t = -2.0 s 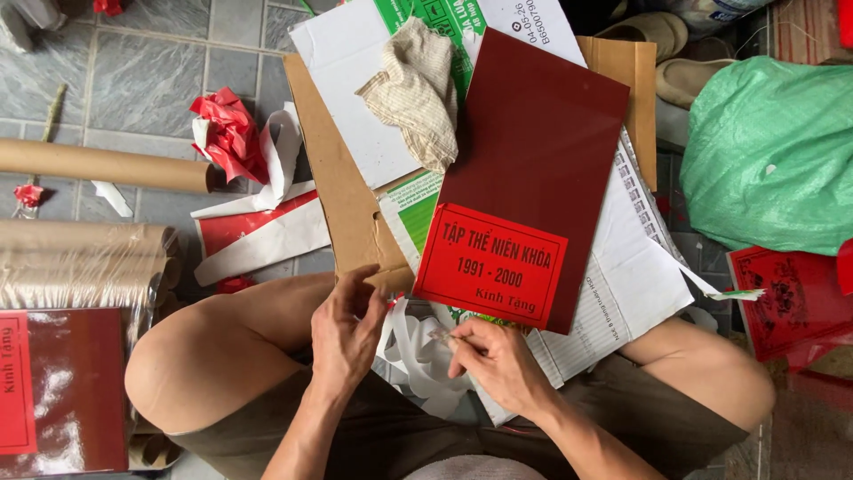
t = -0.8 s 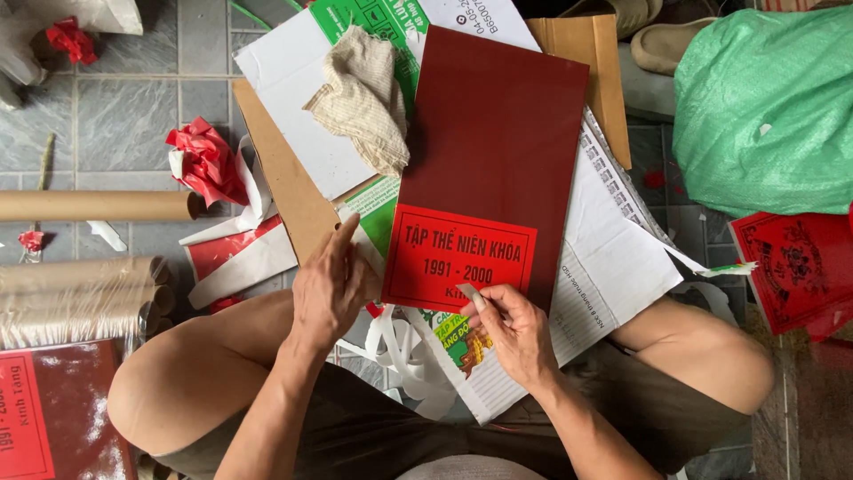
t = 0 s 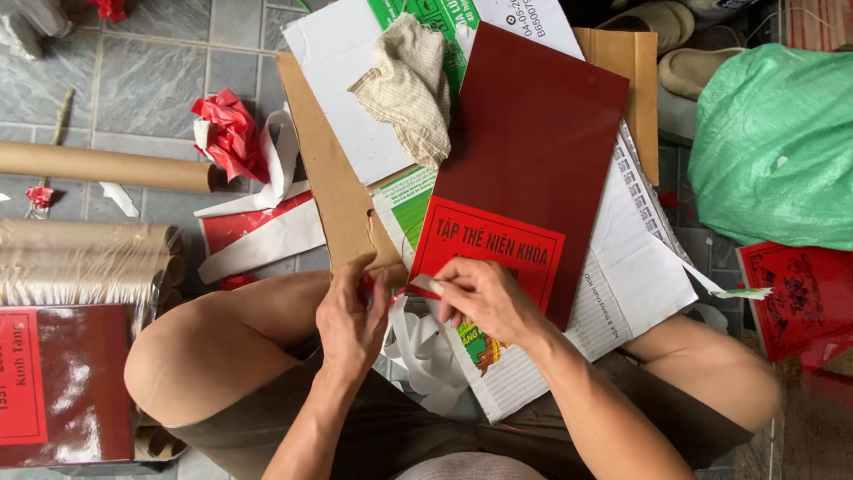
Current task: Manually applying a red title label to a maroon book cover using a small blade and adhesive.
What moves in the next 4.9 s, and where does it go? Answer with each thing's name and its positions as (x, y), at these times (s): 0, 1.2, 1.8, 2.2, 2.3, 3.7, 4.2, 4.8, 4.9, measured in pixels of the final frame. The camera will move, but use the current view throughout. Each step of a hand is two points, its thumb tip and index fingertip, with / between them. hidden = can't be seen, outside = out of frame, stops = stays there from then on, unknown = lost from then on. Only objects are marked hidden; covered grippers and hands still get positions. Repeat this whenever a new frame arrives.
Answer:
small metal blade: (426, 284) (518, 222) (517, 210) hidden hidden (567, 194) stops
small red vinyl scrap: (368, 283) hidden (381, 203) hidden hidden hidden hidden hidden hidden
left hand: (386, 275)/(370, 255) (437, 219)/(435, 200) (373, 199)/(369, 201) (427, 351)/(431, 319) (443, 348)/(450, 310) (427, 296)/(432, 313) stops
right hand: (434, 293)/(433, 301) (529, 227)/(526, 228) (526, 217)/(523, 223) (548, 300)/(549, 297) (544, 356)/(546, 357) (445, 262)/(453, 215) (431, 262)/(447, 215) (538, 333)/(566, 290) (543, 323)/(572, 281)

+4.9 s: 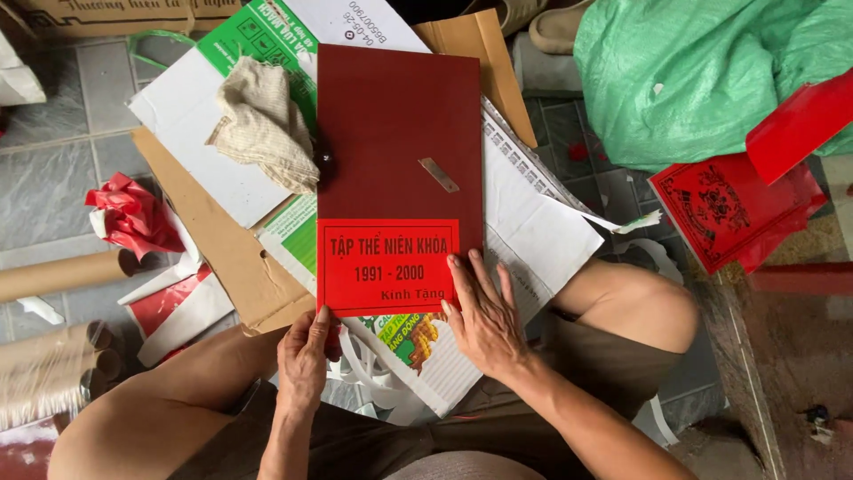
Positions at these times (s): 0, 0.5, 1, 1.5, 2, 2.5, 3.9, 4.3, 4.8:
red title label: (388, 267) (389, 269) (387, 264) (391, 267) (391, 267) (391, 267) (384, 268) (386, 269) (394, 283)
small red vinyl scrap: hidden hidden hidden (309, 342) (314, 339) (315, 347) (327, 336) (326, 331) (385, 328)
left hand: (322, 310)/(338, 323) (324, 312)/(341, 330) (314, 314)/(334, 323) (295, 319)/(318, 323) (288, 321)/(318, 323) (305, 333)/(318, 326) (324, 341)/(312, 317) (328, 341)/(310, 315) (344, 334)/(337, 318)
right hand: (446, 305)/(457, 257) (448, 286)/(462, 240) (413, 364)/(415, 310) (370, 356)/(352, 309) (354, 353)/(327, 312) (337, 351)/(316, 306) (441, 300)/(448, 254) (446, 292)/(456, 244) (431, 334)/(440, 288)

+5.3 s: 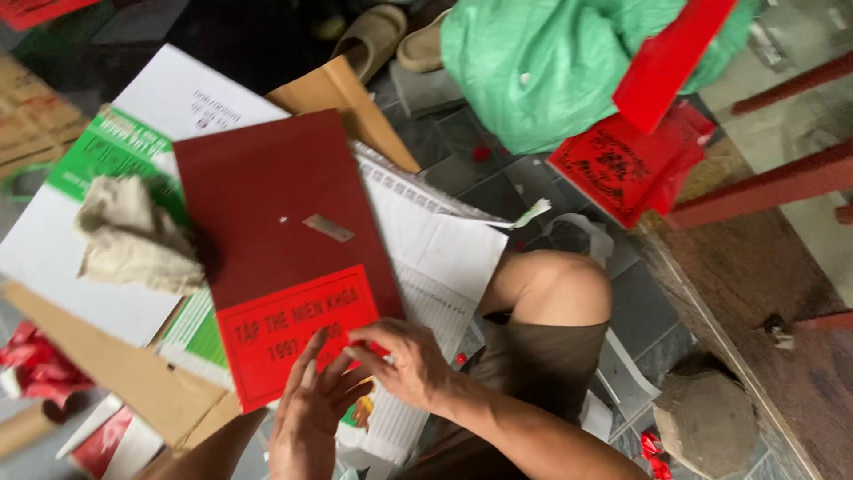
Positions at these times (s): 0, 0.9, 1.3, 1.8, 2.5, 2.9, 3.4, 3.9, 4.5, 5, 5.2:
small red vinyl scrap: (375, 351) (324, 359) hidden hidden hidden hidden hidden hidden hidden hidden hidden
left hand: (308, 373)/(327, 334) (337, 367)/(333, 331) (335, 364)/(344, 333) (345, 379)/(338, 342) (354, 393)/(353, 383) (362, 369)/(347, 333) (367, 379)/(345, 331) (365, 385)/(333, 334) (344, 372)/(347, 390) (328, 388)/(335, 395) (346, 404)/(353, 377)
right hand: (358, 347)/(354, 330) (343, 349)/(328, 368) (350, 361)/(342, 374) (350, 373)/(345, 382) (349, 359)/(357, 362) (341, 332)/(353, 332) (347, 329)/(353, 337) (341, 326)/(347, 340) (337, 363)/(355, 377) (350, 381)/(350, 389) (356, 375)/(354, 378)

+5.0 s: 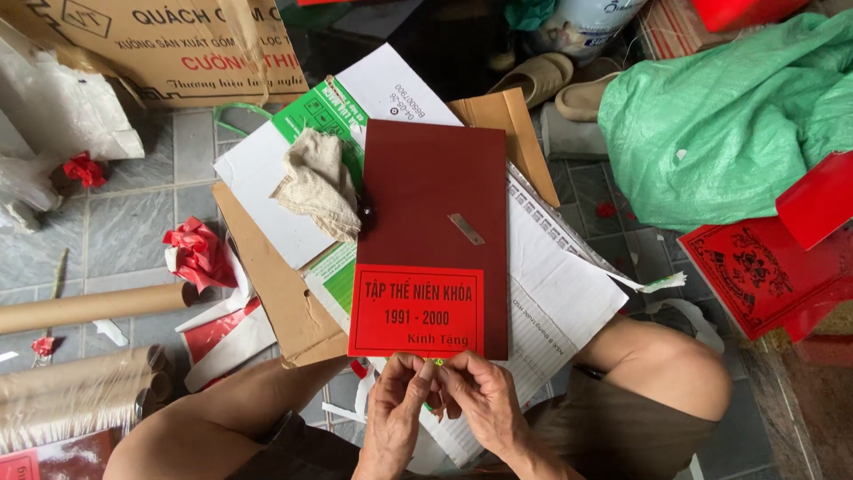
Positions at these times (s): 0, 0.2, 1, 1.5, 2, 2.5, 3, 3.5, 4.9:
small red vinyl scrap: hidden hidden (448, 362) (437, 372) (457, 359) (433, 377) (434, 394) (445, 393) (450, 400)
left hand: (424, 369)/(425, 379) (434, 391)/(442, 370) (403, 372)/(430, 388) (396, 370)/(430, 380) (388, 369)/(410, 401) (379, 367)/(405, 397) (410, 398)/(420, 420) (427, 410)/(435, 410) (459, 422)/(451, 387)
right hand: (443, 372)/(439, 379) (446, 369)/(443, 371) (460, 359)/(451, 365) (438, 383)/(443, 371) (470, 362)/(461, 357) (442, 394)/(436, 380) (443, 409)/(439, 403) (451, 407)/(447, 404) (456, 396)/(454, 405)

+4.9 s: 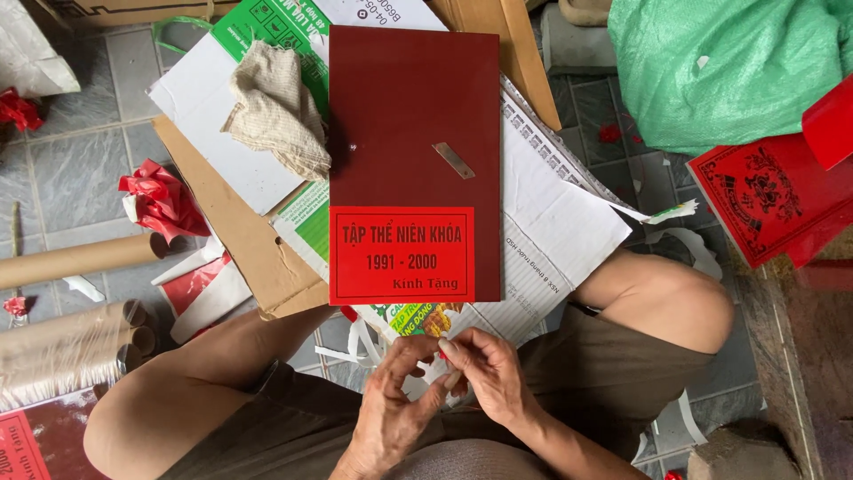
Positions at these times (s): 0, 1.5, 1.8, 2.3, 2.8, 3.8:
small red vinyl scrap: (441, 355) (426, 368) (385, 365) (357, 359) (361, 322) (365, 325)
left hand: (451, 377)/(441, 342) (418, 372)/(424, 373) (387, 371)/(383, 371) (366, 360)/(360, 353) (348, 308)/(359, 316) (353, 301)/(362, 310)
right hand: (447, 349)/(446, 358) (447, 385)/(427, 365) (442, 389)/(421, 354) (485, 242)/(485, 246) (467, 226)/(472, 234) (468, 228)/(472, 237)

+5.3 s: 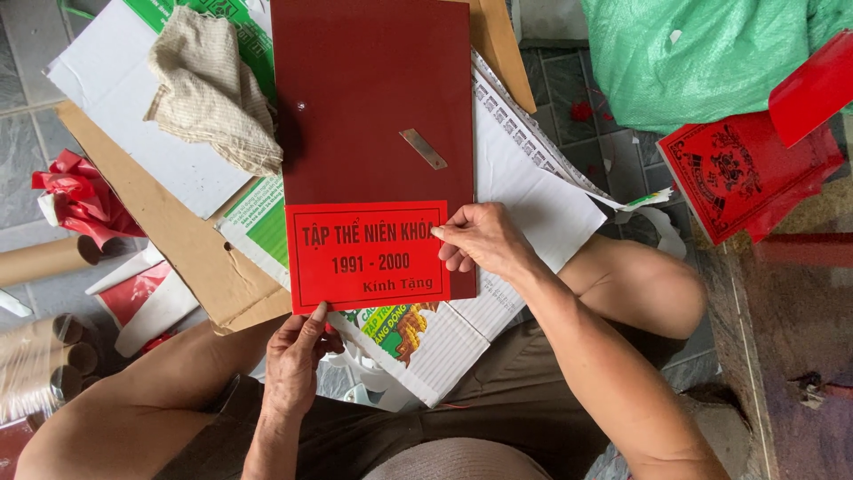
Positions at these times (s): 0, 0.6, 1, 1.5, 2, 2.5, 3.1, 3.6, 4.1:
small red vinyl scrap: (329, 340) (327, 331) (326, 336) (326, 346) (325, 343) (316, 360) (325, 363) hidden hidden
left hand: (317, 313)/(327, 321) (317, 314)/(329, 320) (316, 317)/(330, 321) (322, 318)/(335, 323) (321, 318)/(335, 317) (331, 364)/(324, 354) (337, 361)/(343, 364) (328, 350)/(318, 360) (309, 311)/(326, 318)
right hand: (439, 228)/(443, 236) (420, 262)/(423, 221) (389, 285)/(389, 232) (352, 298)/(352, 243) (318, 311)/(309, 263) (432, 371)/(435, 321) (433, 340)/(440, 283) (436, 271)/(439, 273) (399, 257)/(409, 265)

